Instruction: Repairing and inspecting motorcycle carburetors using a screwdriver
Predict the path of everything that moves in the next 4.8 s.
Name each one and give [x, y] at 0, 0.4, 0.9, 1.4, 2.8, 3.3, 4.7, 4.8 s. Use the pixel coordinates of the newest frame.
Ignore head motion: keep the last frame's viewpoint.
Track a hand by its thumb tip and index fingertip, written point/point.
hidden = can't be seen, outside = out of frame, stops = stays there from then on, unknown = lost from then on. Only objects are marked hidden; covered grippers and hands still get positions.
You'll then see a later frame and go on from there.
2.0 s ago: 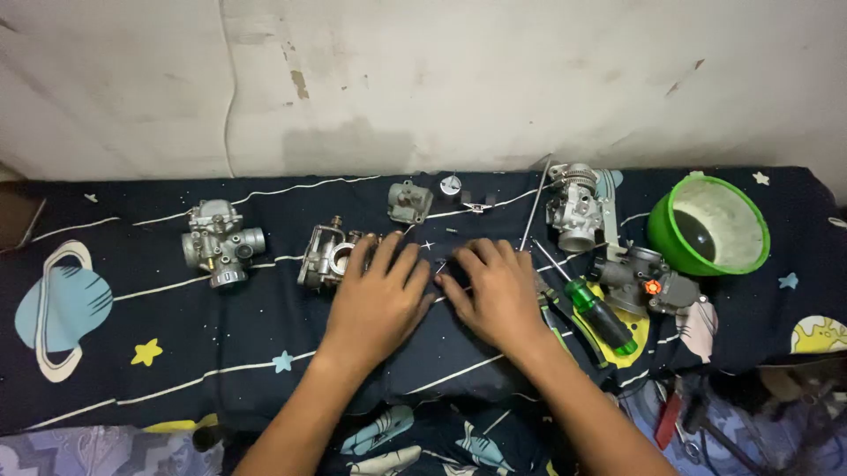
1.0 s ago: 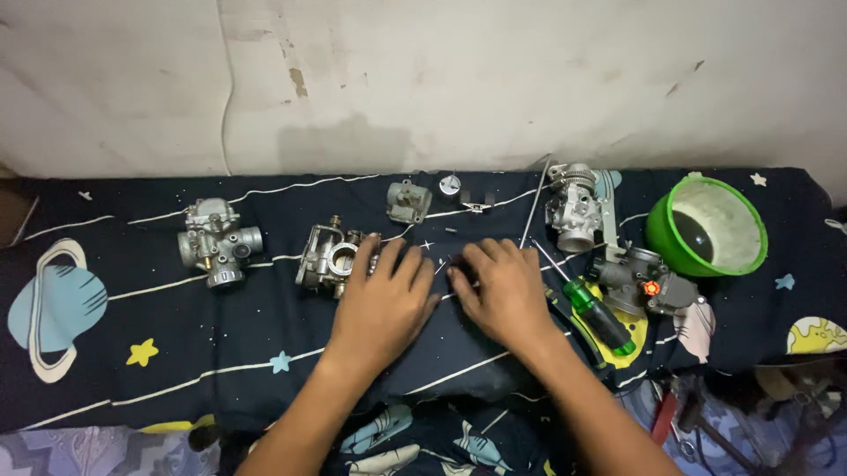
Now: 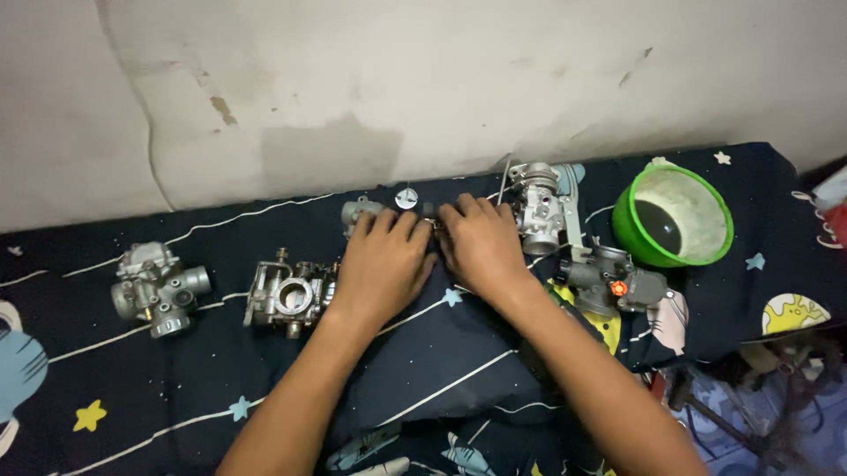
black carburetor float with metal hinge: [435, 219] [497, 222] [659, 195] [659, 205] hidden hidden [712, 194] [712, 197]
left hand: [427, 258]/[425, 229] [484, 237]/[482, 218] [633, 217]/[640, 197] [650, 215]/[657, 198] [648, 221]/[650, 203] [656, 214]/[653, 201] [659, 221]/[666, 190] [659, 220]/[666, 190]
right hand: [442, 236]/[443, 218] [500, 234]/[502, 218] [657, 212]/[663, 203] [665, 217]/[659, 220] [673, 217]/[674, 222] [668, 219]/[671, 219] [715, 206]/[705, 195] [714, 209]/[705, 197]

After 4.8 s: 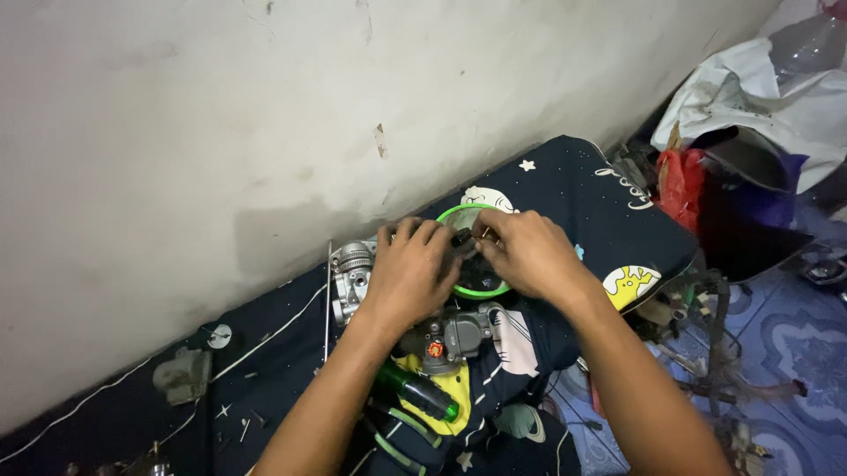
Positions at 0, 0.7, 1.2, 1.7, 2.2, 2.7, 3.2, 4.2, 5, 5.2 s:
black carburetor float with metal hinge: [471, 239] [473, 249] [460, 253] [385, 268] [234, 368] [145, 444] outside outside outside outside
open silver carburetor body: outside outside outside outside outside outside outside [183, 469] [161, 462] [158, 467]
left hand: [454, 267]/[450, 238] [447, 271]/[442, 247] [443, 270]/[441, 247] [378, 283]/[369, 264] [241, 378]/[222, 339] [174, 440]/[160, 399] outside/[126, 452] outside/[126, 470] outside/[83, 472] outside/[90, 475]
right hand: [484, 245]/[479, 234] [485, 248]/[478, 239] [476, 252]/[468, 238] [404, 269]/[398, 258] [252, 362]/[245, 354] [173, 441]/[159, 434] outside outside/[137, 453] outside/[81, 467] outside

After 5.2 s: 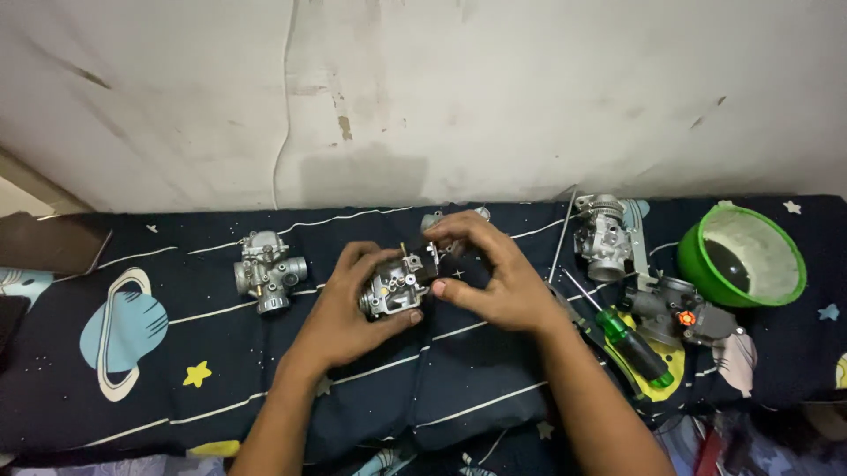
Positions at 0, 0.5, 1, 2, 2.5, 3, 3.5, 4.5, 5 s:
black carburetor float with metal hinge: [426, 260] [422, 259] [449, 258] [455, 269] [457, 268] [453, 268] [453, 274] stops
open silver carburetor body: [393, 286] [396, 289] hidden hidden hidden hidden [421, 299] stops
left hand: [417, 325]/[402, 257] [428, 307]/[410, 239] [439, 298]/[439, 245] [449, 296]/[450, 251] [456, 294]/[454, 246] [455, 298]/[452, 246] [455, 305]/[456, 251] stops
right hand: [430, 285]/[431, 236] [416, 283]/[424, 240] [433, 278]/[455, 257] [475, 296]/[476, 281] [467, 286]/[469, 277] [462, 271]/[462, 260] [465, 274]/[467, 262] [463, 278]/[469, 264] [465, 280]/[468, 256]

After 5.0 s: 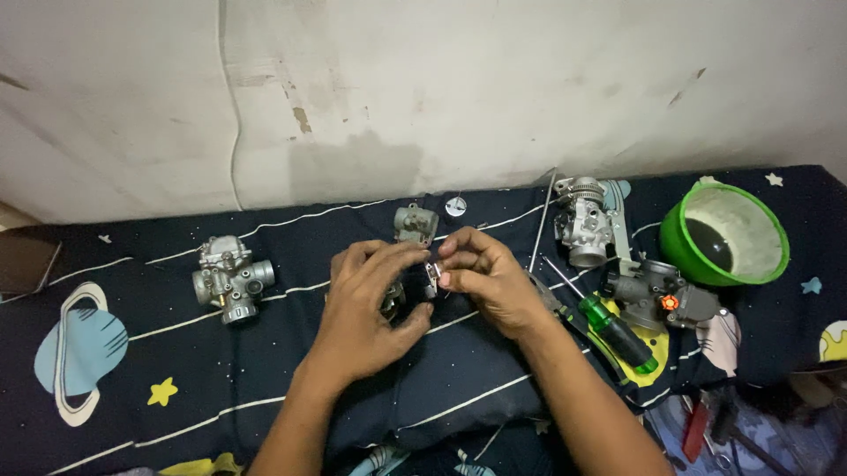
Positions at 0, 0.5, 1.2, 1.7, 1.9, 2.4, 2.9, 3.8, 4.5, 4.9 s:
black carburetor float with metal hinge: [422, 280] [423, 282] [423, 284] [422, 283] [421, 283] [422, 283] [422, 281] [375, 286] stops
open silver carburetor body: [392, 299] [392, 302] [391, 303] [388, 302] [388, 303] [389, 303] [385, 304] [352, 300] stops
left hand: [424, 309]/[427, 256] [423, 313]/[433, 262] [422, 315]/[431, 263] [421, 318]/[432, 264] [422, 312]/[430, 263] [423, 314]/[429, 258] [423, 310]/[428, 258] [368, 318]/[367, 262] [366, 320]/[362, 268] [367, 321]/[365, 269]
right hand: [439, 279]/[442, 253] [441, 284]/[440, 250] [441, 287]/[437, 250] [439, 286]/[435, 251] [439, 286]/[436, 248] [440, 280]/[436, 248] [442, 284]/[440, 247] [387, 285]/[383, 263] stops

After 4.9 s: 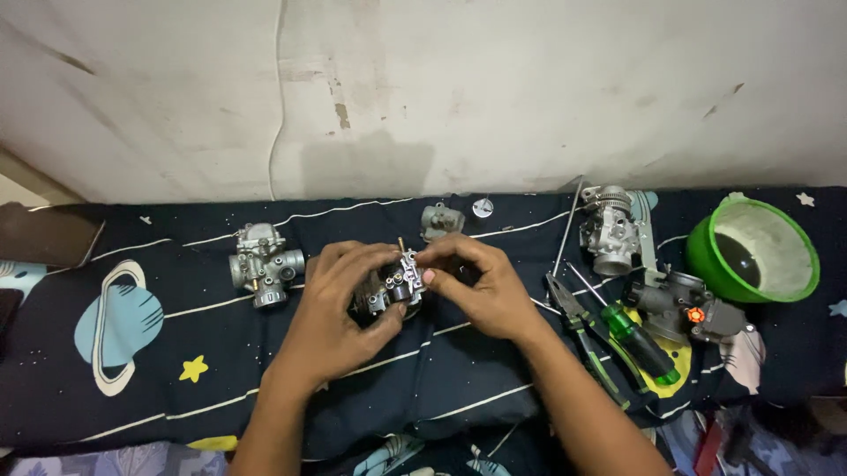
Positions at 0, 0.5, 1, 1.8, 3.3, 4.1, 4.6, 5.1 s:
left hand: [399, 311]/[400, 259] [399, 309]/[402, 258] [398, 314]/[401, 263] [396, 311]/[399, 262] [471, 319]/[491, 287] [466, 319]/[481, 286] [462, 320]/[477, 287] [458, 321]/[471, 289]
right hand: [421, 274]/[420, 258] [419, 278]/[420, 265] [418, 277]/[417, 267] [421, 280]/[417, 270] [483, 302]/[481, 284] [496, 311]/[483, 282] [489, 307]/[483, 282] [491, 328]/[485, 297]

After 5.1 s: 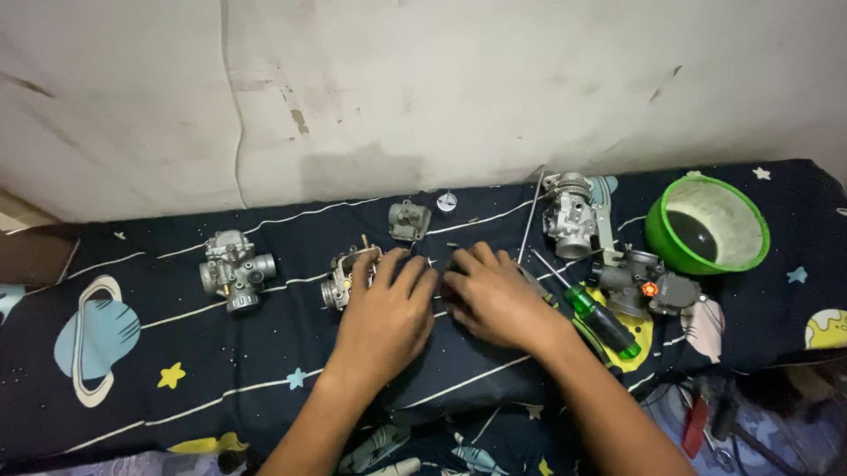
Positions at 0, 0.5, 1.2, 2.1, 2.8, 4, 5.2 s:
open silver carburetor body: [344, 278] [344, 278] [344, 278] [366, 281] [359, 282] stops
thin metal pivot pin: hidden hidden hidden [395, 259] [384, 247] [371, 249] [366, 251]
left hand: [424, 310]/[435, 278] [423, 307]/[433, 275] [422, 308]/[432, 274] [379, 302]/[367, 253] [364, 305]/[358, 258] stops
right hand: [459, 315]/[453, 287] [457, 321]/[450, 291] [454, 321]/[448, 289] [403, 264]/[399, 262] [388, 254]/[390, 242] [372, 253]/[373, 243] [372, 255]/[368, 250]

